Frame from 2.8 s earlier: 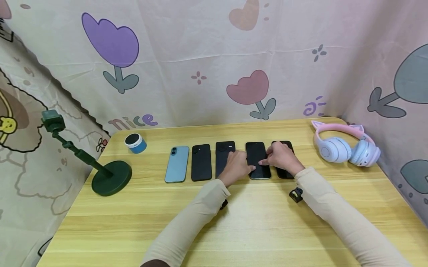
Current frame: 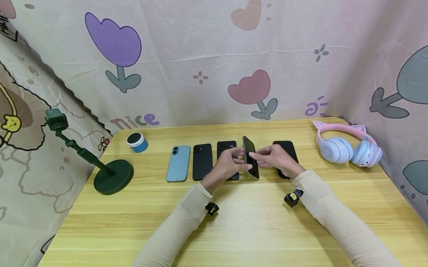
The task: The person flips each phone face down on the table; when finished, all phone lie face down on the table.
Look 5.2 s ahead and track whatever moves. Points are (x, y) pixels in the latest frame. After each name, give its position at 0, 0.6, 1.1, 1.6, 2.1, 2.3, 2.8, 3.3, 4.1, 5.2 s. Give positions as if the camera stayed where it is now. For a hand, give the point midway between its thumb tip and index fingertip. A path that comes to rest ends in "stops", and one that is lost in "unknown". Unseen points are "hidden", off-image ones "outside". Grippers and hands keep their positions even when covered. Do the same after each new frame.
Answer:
left hand: (245, 157) (251, 157) (254, 160) (254, 163) (255, 165) (255, 166) (255, 168) (257, 170) (263, 162) (277, 175)
right hand: (249, 155) (248, 154) (249, 152) (251, 152) (255, 153) (257, 153) (258, 155) (260, 159) (274, 156) (290, 160)

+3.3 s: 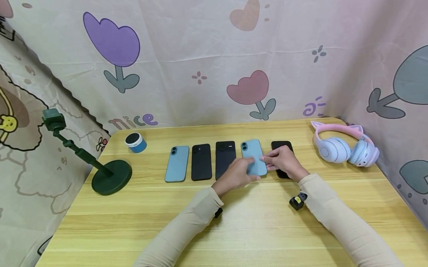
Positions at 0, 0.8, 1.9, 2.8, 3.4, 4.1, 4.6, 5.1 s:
black phone: (285, 159) (285, 159) (285, 159) (285, 159) (284, 157) (280, 155) (277, 155) (276, 156)
left hand: (255, 170) (262, 162) (275, 175) (278, 173) (277, 162) (273, 159) stops
right hand: (258, 159) (272, 156) (288, 160) (289, 160) (285, 158) (281, 157) (278, 156) (276, 157)

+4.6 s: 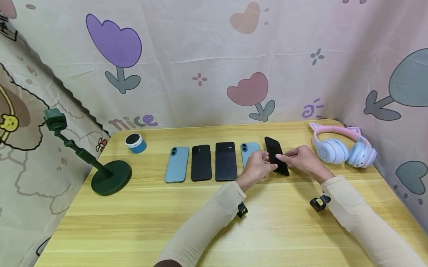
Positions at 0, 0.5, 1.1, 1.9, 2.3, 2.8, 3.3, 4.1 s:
left hand: (271, 160) (270, 161) (272, 160) (277, 162) (282, 165) (284, 170) stops
right hand: (277, 157) (276, 157) (275, 157) (274, 159) (276, 158) (283, 159) (287, 160) (290, 165)

